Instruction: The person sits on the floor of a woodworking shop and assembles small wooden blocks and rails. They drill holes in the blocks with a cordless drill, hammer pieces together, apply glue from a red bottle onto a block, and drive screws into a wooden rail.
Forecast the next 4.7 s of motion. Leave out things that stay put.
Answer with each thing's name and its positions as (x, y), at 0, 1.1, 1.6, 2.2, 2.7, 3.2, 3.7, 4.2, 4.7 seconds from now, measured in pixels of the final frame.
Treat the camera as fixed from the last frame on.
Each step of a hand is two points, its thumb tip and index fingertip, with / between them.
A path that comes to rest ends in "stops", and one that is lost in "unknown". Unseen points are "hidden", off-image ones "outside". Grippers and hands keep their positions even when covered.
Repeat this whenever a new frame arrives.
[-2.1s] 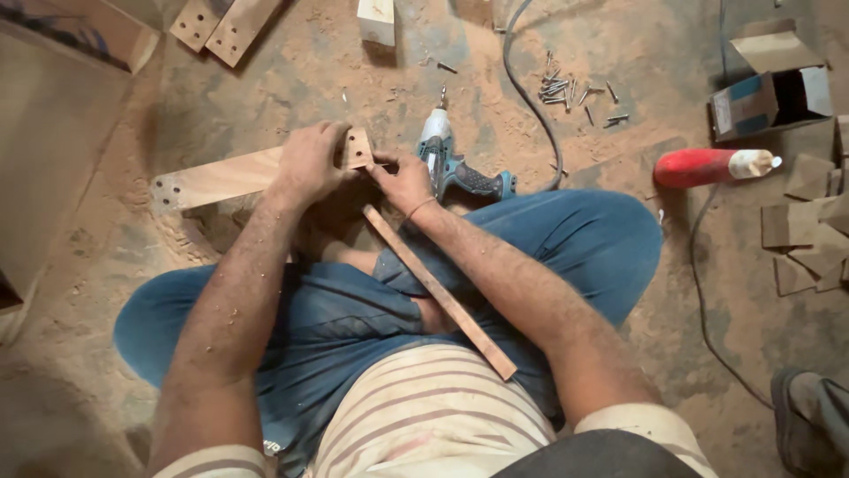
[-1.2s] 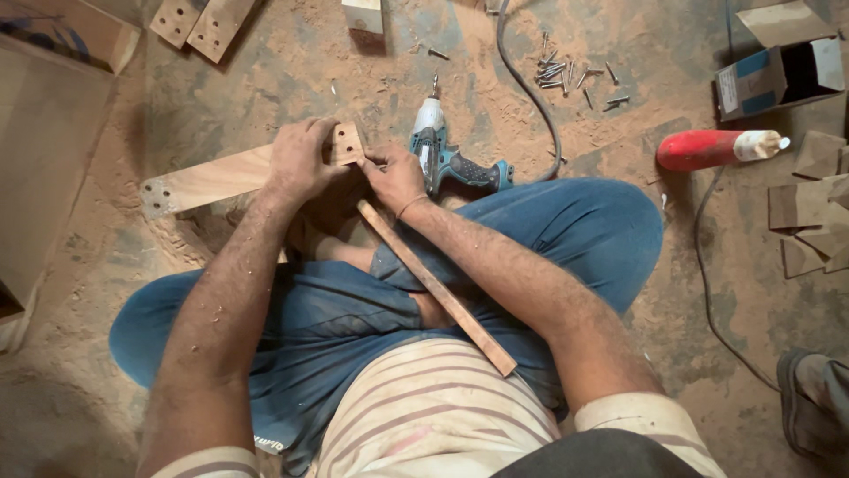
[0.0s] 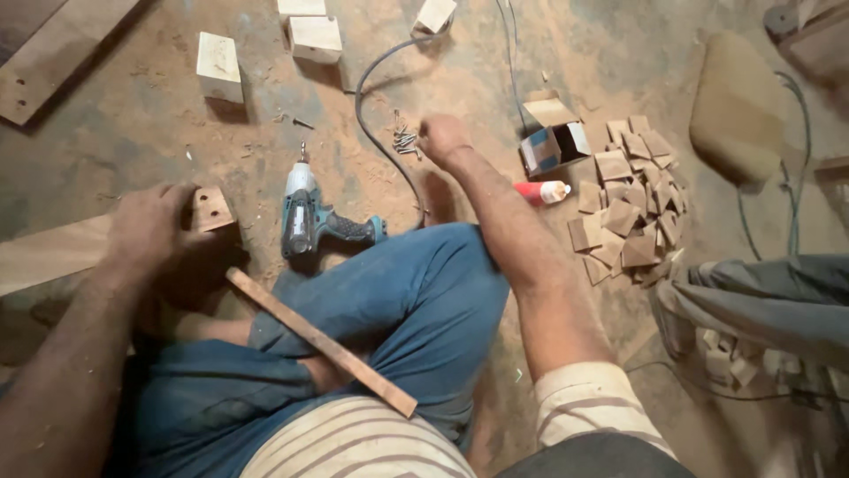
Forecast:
wooden rail with drilled holes and end blocks: (93, 244) (72, 246) (69, 247) (68, 247) (72, 247) (69, 243) (80, 234) (76, 232) (82, 236)
metal screw: hidden (395, 138) (313, 113) (285, 123) (260, 133) (198, 189) (210, 191) (208, 199) (206, 207)
left hand: (210, 232)/(195, 188) (218, 232)/(198, 189) (215, 233)/(197, 187) (217, 235)/(199, 188) (217, 225)/(201, 187) (235, 215)/(208, 187) (231, 204)/(216, 189) (220, 199)/(211, 192) (226, 216)/(209, 194)
right hand: (406, 141)/(412, 131) (398, 143)/(398, 131) (301, 112)/(303, 102) (319, 137)/(322, 121) (268, 139)/(264, 130) (229, 191)/(225, 188) (244, 197)/(240, 197) (232, 199)/(238, 191) (323, 218)/(326, 185)

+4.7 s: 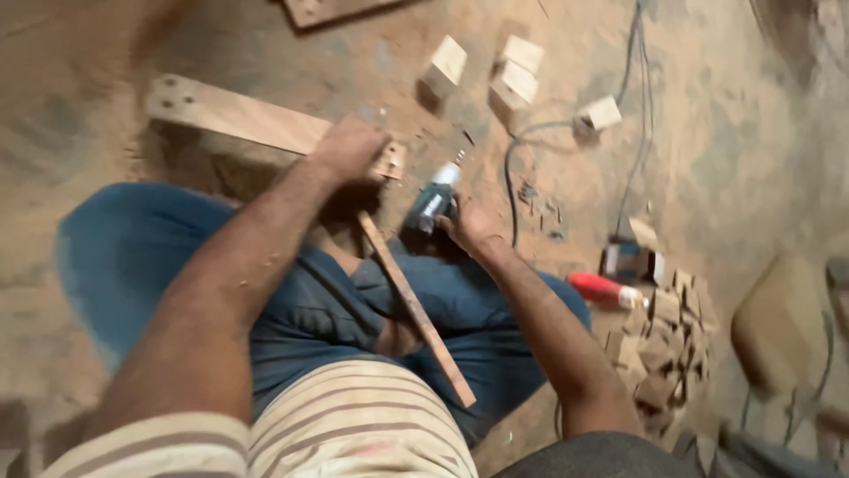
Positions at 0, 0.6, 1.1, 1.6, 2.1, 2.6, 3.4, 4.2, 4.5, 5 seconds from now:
teal power drill: (435, 203) (428, 205) (504, 163) (489, 136) (469, 142) (467, 141) (451, 143) (450, 149) stops
right hand: (438, 218)/(454, 195) (428, 231)/(445, 199) (497, 195)/(500, 171) (491, 174)/(497, 161) (473, 179)/(476, 160) (471, 179)/(475, 164) (467, 179)/(470, 162) (464, 182)/(470, 164) (464, 185)/(468, 164) (459, 189)/(460, 164)

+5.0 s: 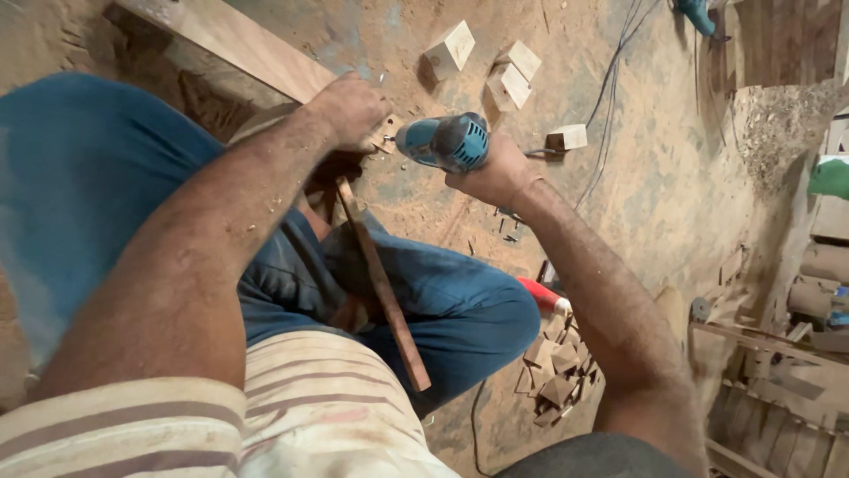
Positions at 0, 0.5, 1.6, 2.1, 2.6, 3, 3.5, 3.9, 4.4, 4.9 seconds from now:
teal power drill: (446, 143) (443, 148) (443, 143) (446, 144) (449, 142) (448, 141) (446, 145) (444, 147) (441, 146) (460, 171)
right hand: (450, 180)/(455, 155) (446, 184)/(447, 149) (440, 178)/(447, 157) (445, 179)/(455, 162) (445, 179)/(457, 173) (446, 178)/(452, 162) (449, 178)/(452, 162) (445, 178)/(445, 156) (442, 179)/(445, 159) (453, 192)/(469, 176)

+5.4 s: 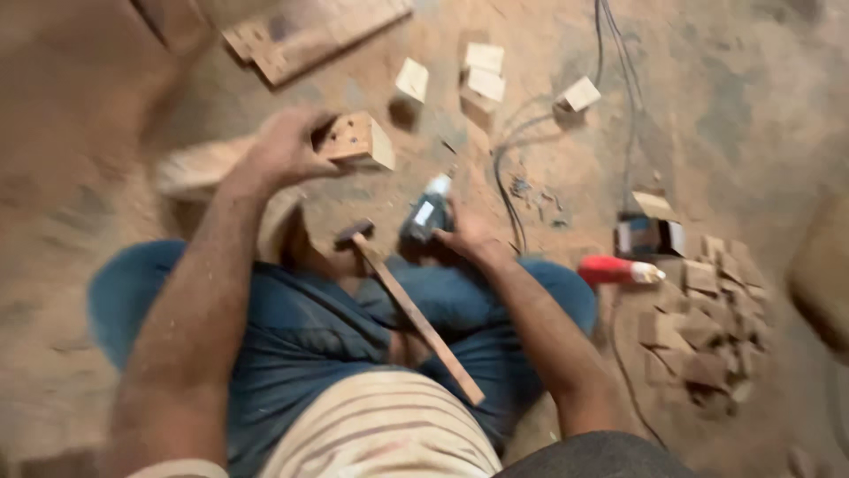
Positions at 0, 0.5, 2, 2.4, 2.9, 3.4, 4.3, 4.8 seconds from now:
wooden rail with drilled holes and end blocks: (265, 157) (292, 135) (328, 183) (330, 186) (328, 192) (328, 196) stops
teal power drill: (430, 212) (429, 213) (469, 187) stops
left hand: (345, 174)/(339, 128) (327, 158)/(328, 110) (384, 226)/(397, 181) (384, 231)/(400, 183) (381, 235)/(399, 186) (386, 237)/(398, 186) (387, 231)/(396, 182) (388, 236)/(397, 189)
right hand: (437, 231)/(448, 201) (423, 215)/(435, 195) (390, 230)/(411, 179) (392, 231)/(413, 202) (396, 233)/(412, 202) (398, 236)/(414, 205) (398, 226)/(413, 198) (400, 228)/(411, 201)

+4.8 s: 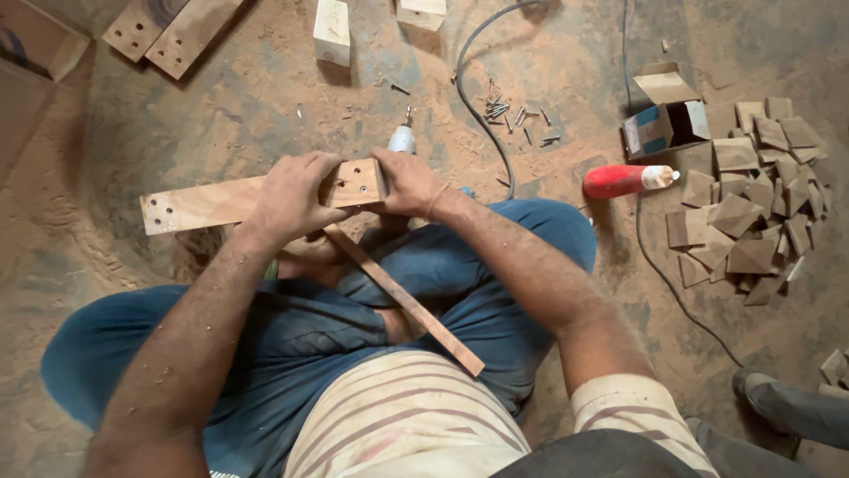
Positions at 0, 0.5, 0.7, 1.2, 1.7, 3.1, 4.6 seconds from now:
wooden rail with drilled holes and end blocks: (260, 198) (263, 203) (260, 199) (209, 185) (212, 185) (188, 191) (183, 191)
teal power drill: (402, 143) (402, 143) (402, 143) (402, 143) (402, 143) (402, 143) (343, 115)
dark metal screw: (401, 89) (401, 89) (401, 89) (401, 89) (396, 86) (341, 138) (317, 138)
left hand: (349, 214)/(342, 160) (348, 221)/(345, 165) (347, 215)/(343, 160) (312, 185)/(297, 148) (309, 183)/(295, 141) (338, 138)/(341, 130) (320, 147)/(318, 134)
right hand: (364, 199)/(369, 166) (368, 205)/(370, 168) (367, 202)/(367, 161) (420, 97)/(421, 90) (398, 90)/(402, 86) (352, 153)/(361, 137) (382, 142)/(385, 126)

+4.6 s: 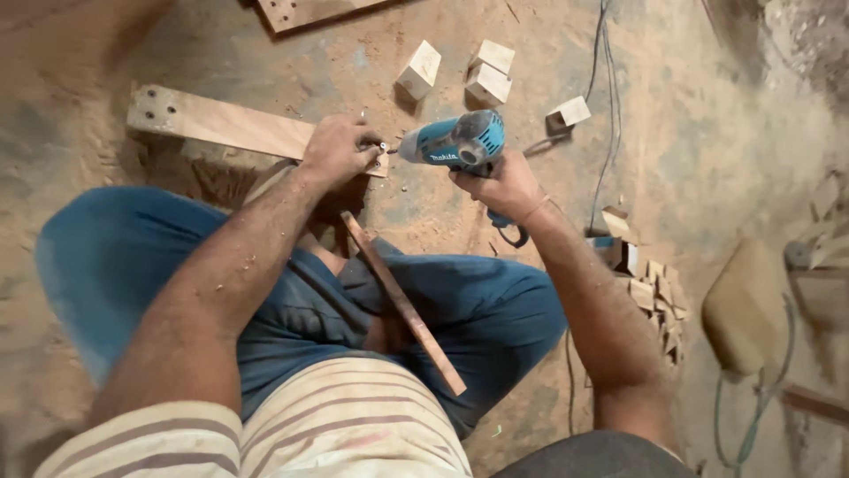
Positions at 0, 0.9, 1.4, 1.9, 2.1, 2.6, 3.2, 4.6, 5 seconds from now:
teal power drill: (455, 143) (434, 125) (425, 124) (430, 124) (426, 125) (421, 129) (423, 128) (434, 117) (435, 119)
left hand: (379, 155)/(380, 144) (385, 154)/(381, 143) (382, 154)/(380, 143) (368, 174)/(364, 148) (371, 170)/(365, 148) (373, 173)/(368, 144) (368, 176)/(364, 147) (369, 176)/(365, 148) (366, 183)/(365, 149)
right hand: (456, 176)/(460, 166) (437, 165)/(445, 160) (430, 163)/(440, 154) (433, 163)/(444, 155) (431, 161)/(442, 151) (431, 166)/(441, 150) (421, 166)/(435, 150) (433, 158)/(441, 144) (436, 159)/(445, 143)

